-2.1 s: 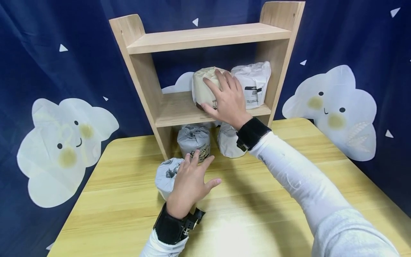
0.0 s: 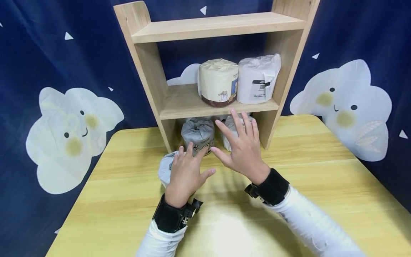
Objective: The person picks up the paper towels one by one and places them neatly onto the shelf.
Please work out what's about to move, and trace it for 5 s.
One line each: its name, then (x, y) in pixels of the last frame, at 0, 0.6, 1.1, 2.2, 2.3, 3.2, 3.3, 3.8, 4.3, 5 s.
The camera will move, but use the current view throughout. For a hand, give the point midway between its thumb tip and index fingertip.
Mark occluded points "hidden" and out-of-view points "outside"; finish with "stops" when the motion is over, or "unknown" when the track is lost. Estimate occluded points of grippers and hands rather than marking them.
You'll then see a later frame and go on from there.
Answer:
grey-wrapped paper roll with cartoon print: (173, 172) (173, 172) (173, 172) (182, 167) (184, 166) (198, 158) (199, 158) (206, 157) (206, 157) (205, 149)
left hand: (211, 160) (203, 160) (201, 163) (199, 162) (201, 163) (213, 153) (215, 153) (220, 153) (221, 150) (220, 141)
right hand: (214, 135) (222, 143) (226, 142) (224, 143) (225, 143) (227, 142) (229, 141) stops

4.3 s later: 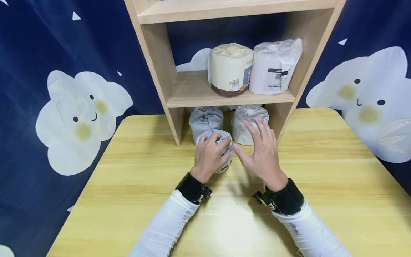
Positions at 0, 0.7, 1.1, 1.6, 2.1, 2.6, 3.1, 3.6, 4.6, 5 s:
grey-wrapped paper roll with cartoon print: (214, 150) (213, 142) (212, 136) (212, 130) (209, 123) (206, 118) (201, 111) (199, 105) (194, 92) (193, 89)
left hand: (229, 144) (228, 134) (227, 128) (227, 119) (224, 112) (219, 103) (215, 95) (213, 88) (208, 72) (210, 70)

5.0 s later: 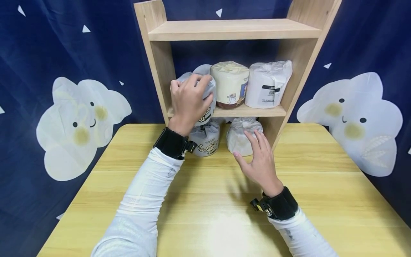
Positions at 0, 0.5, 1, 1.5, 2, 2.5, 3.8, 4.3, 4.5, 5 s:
grey-wrapped paper roll with cartoon print: (195, 99) (192, 97) (191, 94) (191, 91) (192, 88) (191, 87) (190, 83) stops
left hand: (211, 82) (208, 78) (205, 75) (203, 72) (204, 69) (204, 67) (206, 67) (214, 79) (218, 91) (215, 118)

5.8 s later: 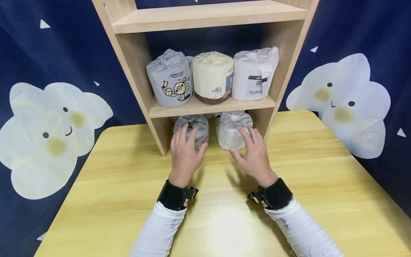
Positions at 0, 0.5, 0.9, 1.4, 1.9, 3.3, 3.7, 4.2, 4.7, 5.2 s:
white-wrapped paper roll: (234, 131) (234, 131) (234, 131) (234, 131) (234, 131) (234, 134) (235, 140) (235, 152) (234, 155) (234, 155)
left hand: (203, 136) (205, 140) (207, 143) (214, 149) (214, 149) unknown
right hand: (235, 139) (235, 138) (232, 136) (228, 131) (227, 128) (230, 131) (231, 139) (231, 152) (232, 156) (232, 156)

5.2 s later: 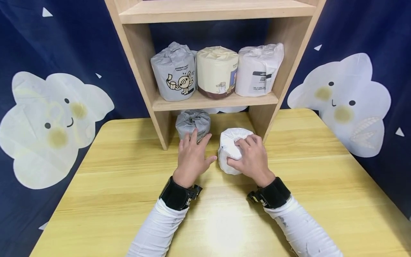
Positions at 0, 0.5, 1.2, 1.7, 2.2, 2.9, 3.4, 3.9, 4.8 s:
white-wrapped paper roll: (236, 151) (237, 149) (241, 140) (244, 134) (246, 128) (254, 110) (260, 98) (265, 85) (276, 63)
right hand: (234, 152) (235, 150) (238, 143) (240, 135) (243, 128) (253, 110) (260, 96) (265, 82) (277, 54)

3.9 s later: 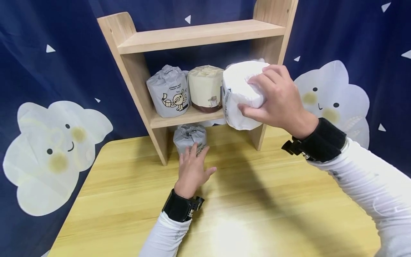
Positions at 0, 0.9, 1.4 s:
white-wrapped paper roll: (248, 95) (255, 76) (258, 58)
right hand: (248, 92) (255, 69) (257, 48)

